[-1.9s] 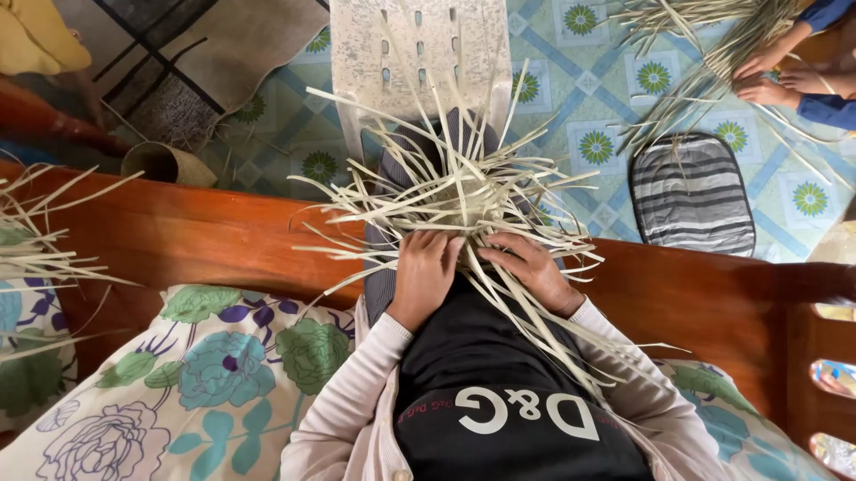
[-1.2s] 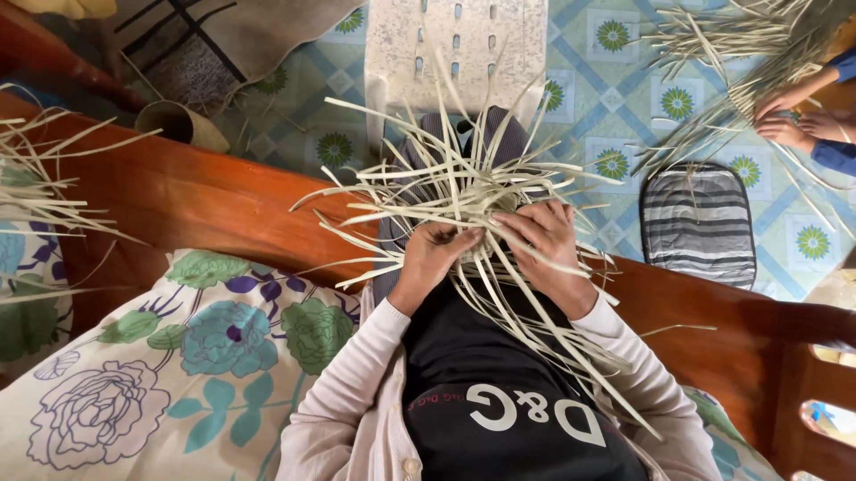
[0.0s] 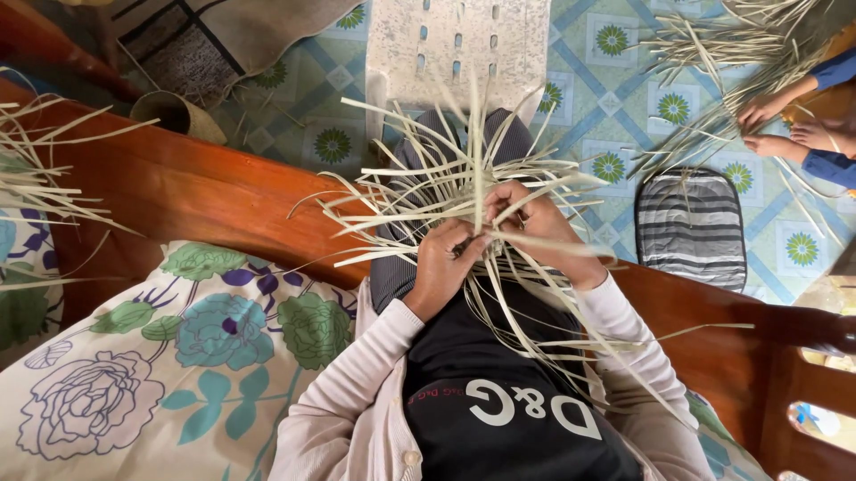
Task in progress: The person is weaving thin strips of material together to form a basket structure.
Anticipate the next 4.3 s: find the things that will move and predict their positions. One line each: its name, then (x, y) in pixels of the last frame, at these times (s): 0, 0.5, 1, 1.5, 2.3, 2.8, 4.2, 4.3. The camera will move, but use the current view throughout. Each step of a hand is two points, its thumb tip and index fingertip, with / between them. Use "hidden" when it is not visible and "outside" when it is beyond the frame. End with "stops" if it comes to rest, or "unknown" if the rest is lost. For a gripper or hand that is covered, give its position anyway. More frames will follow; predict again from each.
left hand: (491, 235)/(483, 240) (491, 245)/(487, 214) (468, 237)/(478, 221) (476, 253)/(495, 231) (453, 239)/(465, 234) (474, 233)/(469, 250) (492, 241)/(489, 237) (488, 233)/(489, 232)
right hand: (497, 224)/(483, 202) (541, 194)/(593, 113) (503, 246)/(505, 222) (498, 240)/(505, 230) (496, 250)/(500, 223) (497, 246)/(504, 238) (489, 257)/(499, 224) (492, 259)/(502, 225)

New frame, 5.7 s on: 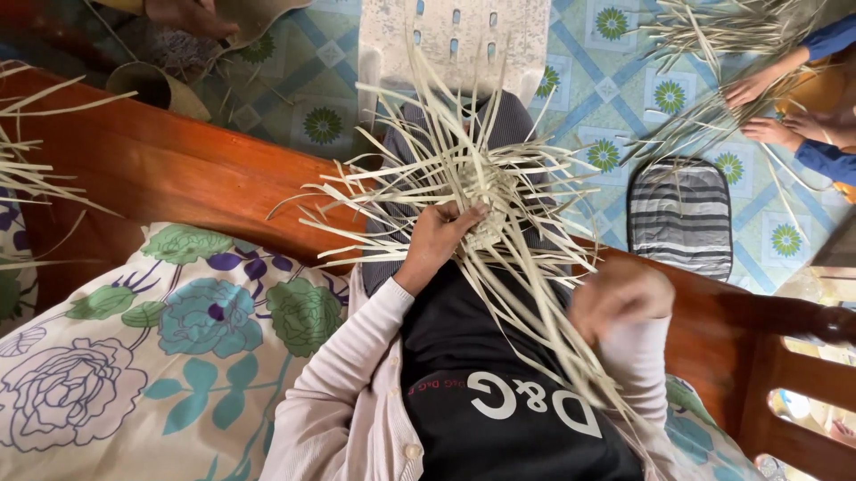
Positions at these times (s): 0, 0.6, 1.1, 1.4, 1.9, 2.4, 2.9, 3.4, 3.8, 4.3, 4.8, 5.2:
left hand: (478, 203)/(462, 235) (489, 224)/(475, 229) (483, 210)/(444, 241) (479, 223)/(457, 226) (443, 207)/(432, 205) (482, 203)/(484, 210) (490, 219)/(487, 217) (479, 212)/(484, 210) (475, 206)/(478, 210) (463, 217)/(479, 199) (471, 225)/(479, 203) (484, 231)/(488, 228)
right hand: (617, 328)/(588, 338) (490, 299)/(488, 292) (511, 237)/(512, 231) (498, 212)/(494, 204) (487, 225)/(492, 209) (488, 207)/(482, 188) (490, 198)/(488, 198) (487, 215)/(494, 207) (540, 201)/(563, 200) (489, 248)/(507, 231) (484, 251)/(511, 256) (698, 146)/(625, 161)

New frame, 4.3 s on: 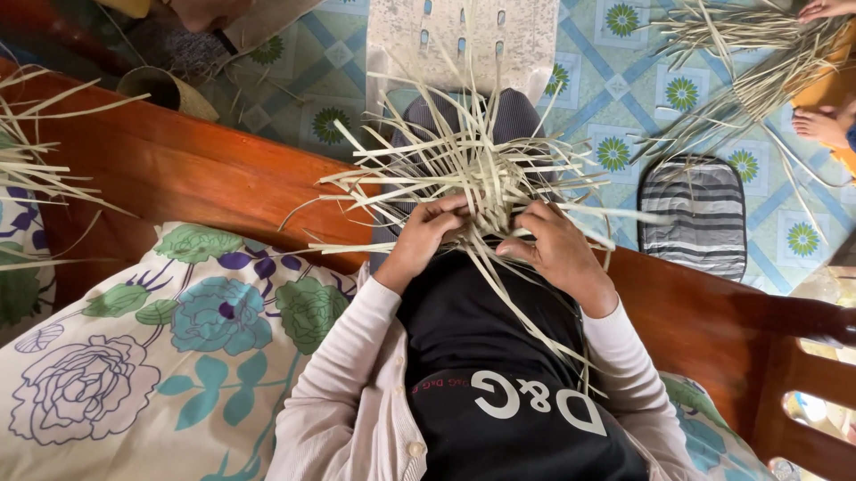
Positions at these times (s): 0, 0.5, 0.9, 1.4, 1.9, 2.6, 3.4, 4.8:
left hand: (471, 217)/(487, 199) (478, 225)/(486, 203) (492, 231)/(495, 228) (497, 206)/(487, 239) (483, 201)/(477, 221) (484, 205)/(478, 226) (493, 220)/(488, 221) (475, 218)/(472, 220)
right hand: (496, 249)/(515, 231) (492, 251)/(519, 257) (711, 145)/(636, 161) (493, 213)/(491, 191) (500, 200)/(501, 203) (493, 210)/(501, 202) (471, 224)/(488, 208) (489, 222)/(490, 214)

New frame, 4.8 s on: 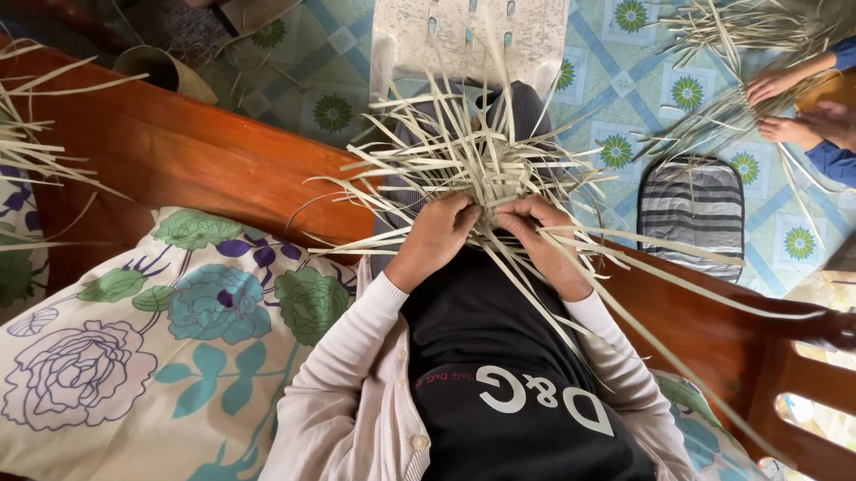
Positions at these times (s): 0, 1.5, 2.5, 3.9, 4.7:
left hand: (483, 209)/(479, 211) (490, 215)/(484, 223) (517, 192)/(504, 198) (484, 220)/(489, 214) (493, 209)/(451, 230)
right hand: (498, 214)/(499, 206) (596, 235)/(668, 182) (517, 184)/(515, 187) (495, 242)/(511, 174) (754, 59)/outside

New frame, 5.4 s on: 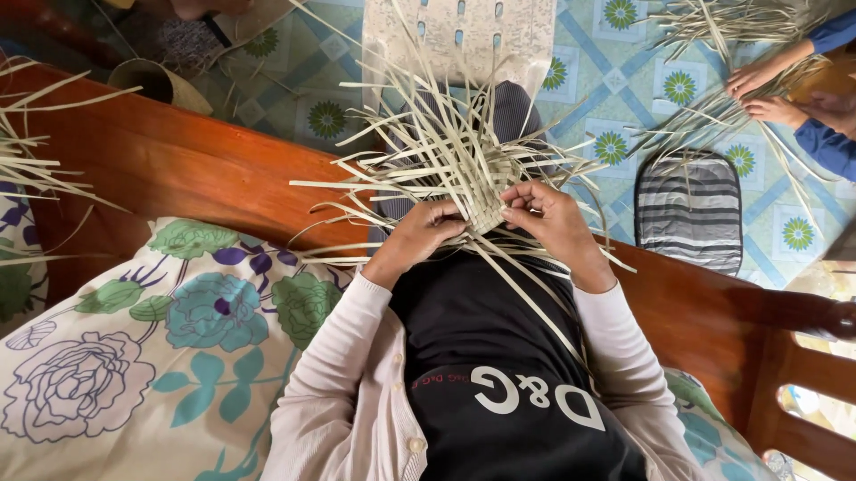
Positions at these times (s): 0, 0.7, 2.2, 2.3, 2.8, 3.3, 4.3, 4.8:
left hand: (468, 222)/(479, 218) (475, 214)/(474, 225) (493, 212)/(477, 225) (496, 201)/(478, 225) (473, 186)/(478, 206) (445, 204)/(433, 185) (475, 225)/(474, 226) (479, 224)/(481, 218)
right hand: (506, 213)/(506, 194) (504, 210)/(502, 191) (463, 234)/(484, 227) (473, 253)/(479, 245) (596, 219)/(668, 167) (483, 213)/(483, 192) (550, 208)/(577, 208) (492, 252)/(520, 245)

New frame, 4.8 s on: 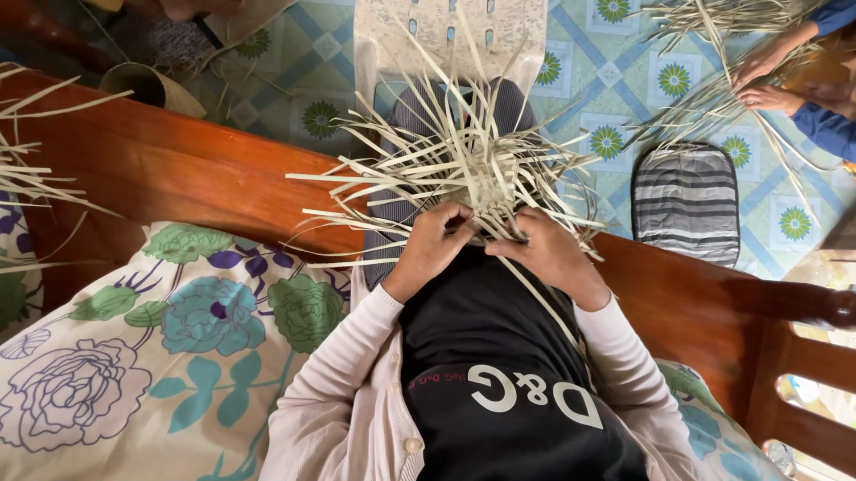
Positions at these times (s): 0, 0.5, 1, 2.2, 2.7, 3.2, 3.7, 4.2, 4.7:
left hand: (476, 221)/(478, 216) (486, 224)/(474, 229) (471, 204)/(453, 232) (476, 193)/(474, 216) (495, 207)/(473, 226) (480, 201)/(477, 208) (490, 213)/(480, 222) (481, 221)/(472, 229) (486, 226)/(479, 220)
right hand: (490, 250)/(518, 242) (596, 102)/(528, 138) (502, 182)/(503, 171) (489, 203)/(497, 199) (492, 205)/(495, 196) (485, 213)/(496, 206) (477, 221)/(479, 201) (479, 214)/(483, 206) (481, 214)/(502, 217)

